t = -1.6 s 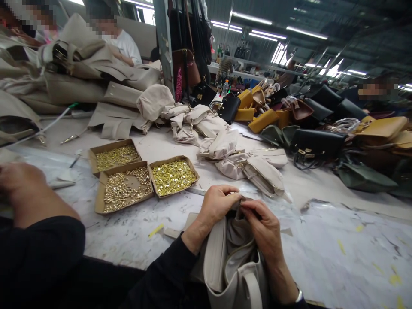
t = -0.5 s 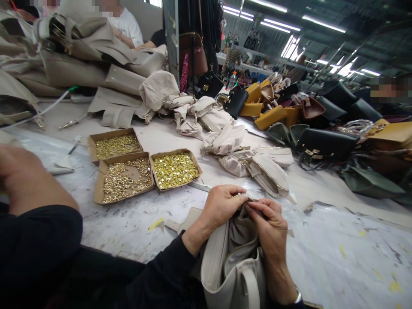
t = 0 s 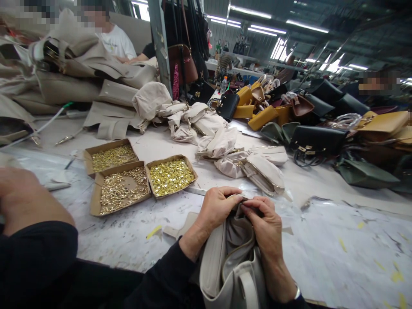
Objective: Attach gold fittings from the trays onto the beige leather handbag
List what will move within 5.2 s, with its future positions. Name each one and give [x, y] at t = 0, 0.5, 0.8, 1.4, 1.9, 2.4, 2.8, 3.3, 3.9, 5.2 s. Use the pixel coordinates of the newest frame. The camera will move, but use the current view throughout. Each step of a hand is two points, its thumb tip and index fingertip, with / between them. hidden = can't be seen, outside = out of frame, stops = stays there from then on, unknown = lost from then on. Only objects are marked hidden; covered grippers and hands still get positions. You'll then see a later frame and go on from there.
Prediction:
beige leather handbag: [232, 262] [235, 259] [236, 258] [237, 260] [239, 261] [241, 266] [243, 264] [248, 260] [254, 255] [256, 259]
left hand: [241, 197]/[243, 193] [240, 196]/[241, 193] [240, 197]/[240, 192] [240, 197]/[240, 192] [243, 198]/[242, 193] [244, 209]/[245, 195] [244, 204]/[243, 194] [246, 205]/[239, 193] [245, 204]/[238, 194] [237, 203]/[236, 193]
right hand: [244, 206]/[245, 205] [241, 204]/[247, 200] [241, 205]/[247, 200] [242, 205]/[248, 202] [245, 206]/[250, 203] [247, 206]/[251, 204] [248, 202]/[246, 197] [248, 200]/[248, 197] [253, 201]/[249, 198] [248, 202]/[247, 199]

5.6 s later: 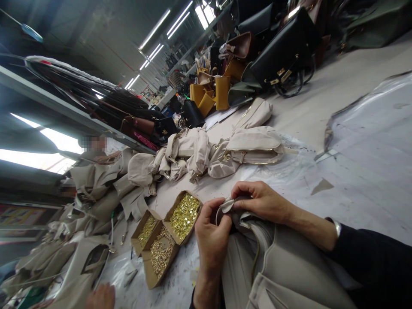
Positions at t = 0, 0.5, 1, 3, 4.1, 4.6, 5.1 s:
beige leather handbag: [274, 266] [272, 269] [275, 266] hidden hidden hidden [230, 240]
left hand: [227, 215]/[224, 202] [227, 215]/[221, 202] [227, 224]/[228, 215] unknown
right hand: [233, 207]/[233, 204] [233, 209]/[232, 211] [238, 215]/[224, 207] [155, 259]/[158, 258] [169, 253]/[172, 253] [134, 272]/[131, 274] [181, 192]/[187, 185]

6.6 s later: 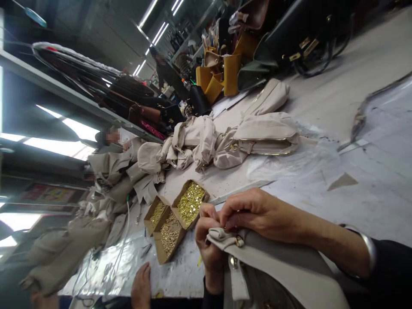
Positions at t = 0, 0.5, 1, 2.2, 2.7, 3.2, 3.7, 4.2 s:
beige leather handbag: [277, 275] [281, 277] [270, 277] [259, 273] [269, 276] [249, 289] [260, 286] [260, 284]
right hand: [228, 225]/[227, 234] [225, 224]/[226, 230] [227, 218]/[228, 223] [225, 219]/[230, 219] [224, 215]/[244, 222] [232, 189]/[234, 185] [223, 212]/[210, 197] [223, 202]/[217, 203]

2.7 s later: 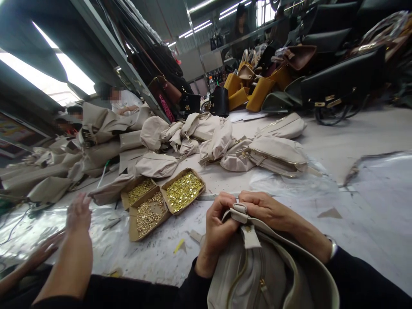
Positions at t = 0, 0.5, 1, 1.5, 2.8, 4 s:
beige leather handbag: [267, 268] [246, 277] [248, 279] [248, 278] [244, 270] [236, 264]
left hand: [239, 216]/[234, 211] [220, 205]/[224, 197] [220, 199]/[225, 193] [223, 203]/[229, 197] [227, 208]/[231, 201] [223, 203]/[226, 197]
right hand: [237, 205]/[250, 217] [261, 182]/[257, 182] [228, 205]/[221, 187] [234, 195]/[226, 194] [226, 199]/[233, 196] [224, 203]/[233, 197]

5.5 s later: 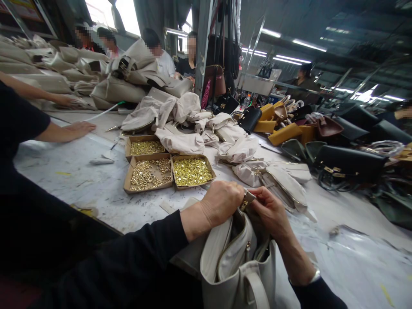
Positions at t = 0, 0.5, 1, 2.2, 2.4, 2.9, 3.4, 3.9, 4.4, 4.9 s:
beige leather handbag: [236, 257] [234, 255] [233, 249] [243, 256] [246, 255] [251, 255] [254, 254] [255, 255] [252, 253] [249, 249]
left hand: [237, 195]/[236, 196] [239, 196]/[235, 200] [239, 196]/[233, 201] [248, 192]/[251, 192] [251, 192]/[249, 192] [248, 192]/[244, 190] [246, 193]/[242, 191] [248, 196]/[244, 192] [246, 207]/[249, 196] [236, 206]/[241, 194]
right hand: [248, 198]/[247, 195] [247, 197]/[247, 195] [246, 198]/[248, 199] [246, 204]/[248, 196] [248, 204]/[249, 195] [245, 202]/[248, 198] [255, 204]/[248, 199] [251, 204]/[249, 200] [255, 200]/[251, 200] [252, 202]/[250, 200]

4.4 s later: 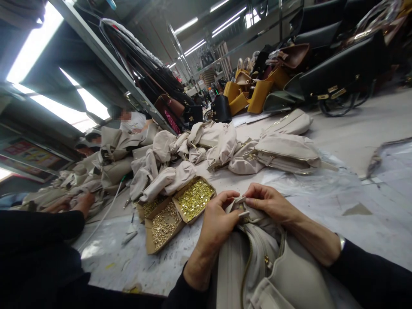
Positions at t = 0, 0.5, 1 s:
left hand: [243, 214]/[242, 198] [234, 218]/[233, 201] [238, 224]/[237, 216]
right hand: [244, 203]/[247, 200] [242, 207]/[244, 202] [253, 196]/[250, 195]

